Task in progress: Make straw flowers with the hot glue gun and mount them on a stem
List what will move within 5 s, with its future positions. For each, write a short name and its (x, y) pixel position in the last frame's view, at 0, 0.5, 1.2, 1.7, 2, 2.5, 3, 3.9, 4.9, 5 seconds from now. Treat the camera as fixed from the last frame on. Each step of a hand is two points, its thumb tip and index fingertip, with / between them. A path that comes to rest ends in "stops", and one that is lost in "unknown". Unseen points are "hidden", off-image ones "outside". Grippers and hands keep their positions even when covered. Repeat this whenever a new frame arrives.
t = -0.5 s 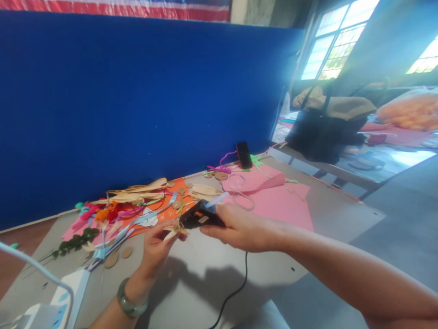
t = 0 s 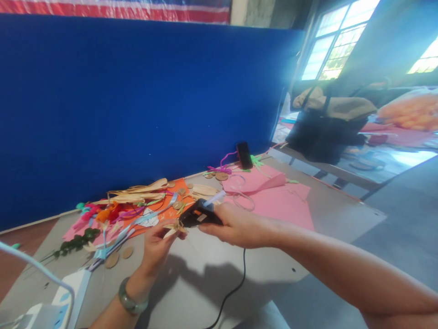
black hot glue gun: (199, 214) (198, 214) (198, 214) (198, 214) (199, 212) (204, 200) (216, 235) (226, 239) stops
pale straw flower: (176, 228) (176, 229) (176, 229) (176, 229) (177, 229) (176, 228) (177, 232) (183, 234) (184, 239) (185, 239)
left hand: (181, 228)/(181, 229) (181, 227)/(182, 231) (180, 228)/(181, 229) (181, 229)/(182, 229) (181, 228)/(181, 227) (180, 228)/(180, 225) (180, 232)/(178, 229) (185, 236)/(183, 233) (184, 239)/(182, 230) (184, 240)/(182, 230)
right hand: (203, 226)/(210, 228) (201, 226)/(208, 229) (201, 226)/(205, 228) (200, 227)/(202, 226) (203, 224)/(207, 225) (206, 211)/(206, 211) (230, 241)/(215, 228) (188, 239)/(195, 231) (198, 230)/(194, 233) (198, 230)/(194, 233)

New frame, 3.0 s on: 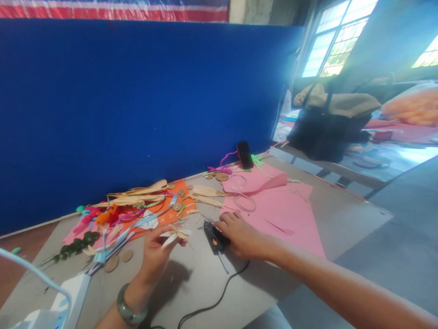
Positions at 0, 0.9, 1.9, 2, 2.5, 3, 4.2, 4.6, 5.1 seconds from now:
black hot glue gun: (216, 238) (228, 233) stops
pale straw flower: (176, 235) (181, 238) (183, 243) (183, 242) (184, 242) (183, 238) (174, 220) stops
left hand: (179, 235)/(177, 232) (184, 239)/(182, 236) (183, 243)/(181, 233) (183, 243)/(181, 233) (184, 243)/(184, 237) (184, 240)/(182, 234) (176, 225)/(177, 224) stops
right hand: (230, 244)/(215, 230) (186, 243)/(194, 235) (197, 234)/(193, 237) (196, 234)/(192, 237) (192, 236)/(192, 238) (183, 225)/(184, 224) (176, 222)/(180, 224) (177, 225)/(178, 225) (177, 224)/(181, 229)

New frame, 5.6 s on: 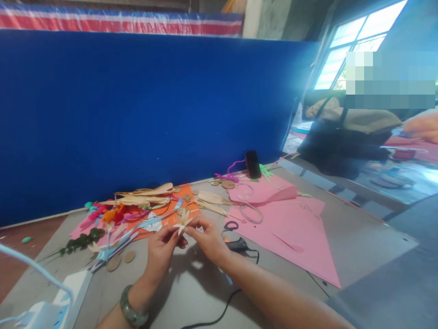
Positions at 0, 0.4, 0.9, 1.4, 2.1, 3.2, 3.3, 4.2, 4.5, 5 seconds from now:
pale straw flower: (183, 223) (182, 224) (184, 229) (183, 227) (185, 228) (182, 228) (181, 229) (179, 238) (179, 237) (179, 243)
left hand: (183, 229)/(183, 230) (182, 231)/(183, 234) (183, 233)/(181, 234) (183, 232)/(183, 234) (184, 232)/(181, 233) (172, 223)/(175, 220) (171, 221)/(173, 221) (175, 230)/(172, 232) (175, 230)/(173, 231) (178, 233)/(174, 238)
right hand: (185, 227)/(189, 232) (185, 228)/(187, 234) (185, 232)/(189, 236) (186, 230)/(190, 234) (185, 232)/(190, 234) (184, 232)/(186, 233) (183, 235)/(185, 234) (181, 241)/(184, 240) (182, 241)/(185, 239) (180, 248)/(183, 245)

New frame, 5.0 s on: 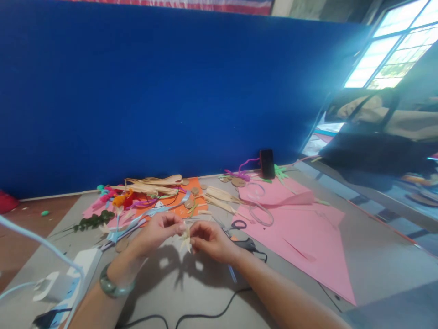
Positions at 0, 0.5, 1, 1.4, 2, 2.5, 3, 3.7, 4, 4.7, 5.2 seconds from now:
pale straw flower: (187, 236) (185, 250) (187, 261) (193, 258) (196, 221) (191, 227) (189, 237) (191, 229) (194, 222) (198, 219) (196, 224)
left hand: (187, 226)/(182, 230) (188, 238)/(183, 238) (196, 247)/(191, 252) (198, 238)/(193, 245) (185, 214)/(178, 222) (185, 216)/(186, 219) (189, 221)/(184, 227) (190, 216)/(185, 223) (189, 219)/(186, 222) (198, 226)/(193, 234) (200, 231)/(199, 235)
right hand: (188, 241)/(190, 238) (190, 251)/(189, 246) (193, 263)/(189, 258) (198, 261)/(193, 256) (198, 227)/(202, 225) (193, 230)/(196, 230) (192, 235)/(192, 236) (195, 229)/(197, 229) (199, 222)/(201, 222) stops

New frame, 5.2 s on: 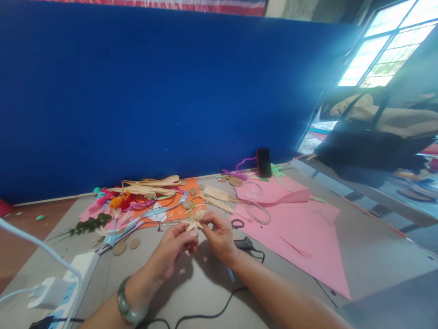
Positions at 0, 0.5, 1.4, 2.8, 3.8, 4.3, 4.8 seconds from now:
pale straw flower: (194, 224) (193, 225) (193, 227) (187, 235) (189, 214) (173, 201) (173, 204)
left hand: (198, 232)/(197, 235) (196, 228)/(195, 233) (199, 231)/(196, 239) (187, 226)/(183, 229) (186, 217)/(187, 212) (173, 206)/(175, 200) (174, 208)/(177, 205)
right hand: (199, 223)/(200, 224) (200, 224)/(198, 227) (200, 225)/(200, 229) (191, 235)/(192, 239) (190, 219)/(194, 220) (174, 205)/(177, 203) (175, 208)/(175, 209)

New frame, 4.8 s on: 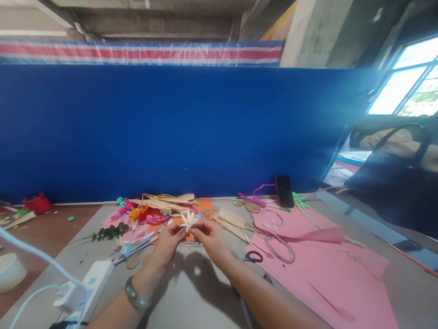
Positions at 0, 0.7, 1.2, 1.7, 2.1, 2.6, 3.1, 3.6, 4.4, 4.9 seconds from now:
pale straw flower: (188, 223) (184, 220) (187, 224) (187, 226) (188, 225) (192, 231) (190, 230) (189, 229) (186, 227) (191, 231)
left hand: (190, 228)/(191, 225) (188, 228)/(188, 226) (188, 232)/(189, 231) (187, 234)/(188, 230) (188, 234)/(190, 231) (190, 240)/(192, 237) (187, 238)/(188, 235) (186, 237)/(188, 235) (184, 235)/(184, 232) (187, 239)/(190, 235)
right hand: (190, 228)/(190, 230) (194, 235)/(186, 227) (191, 229)/(191, 228) (189, 231)/(191, 230) (194, 229)/(193, 229) (196, 223)/(197, 229) (198, 224)/(202, 231) (199, 223)/(200, 229) (193, 230)/(198, 237) (196, 223)/(200, 232)

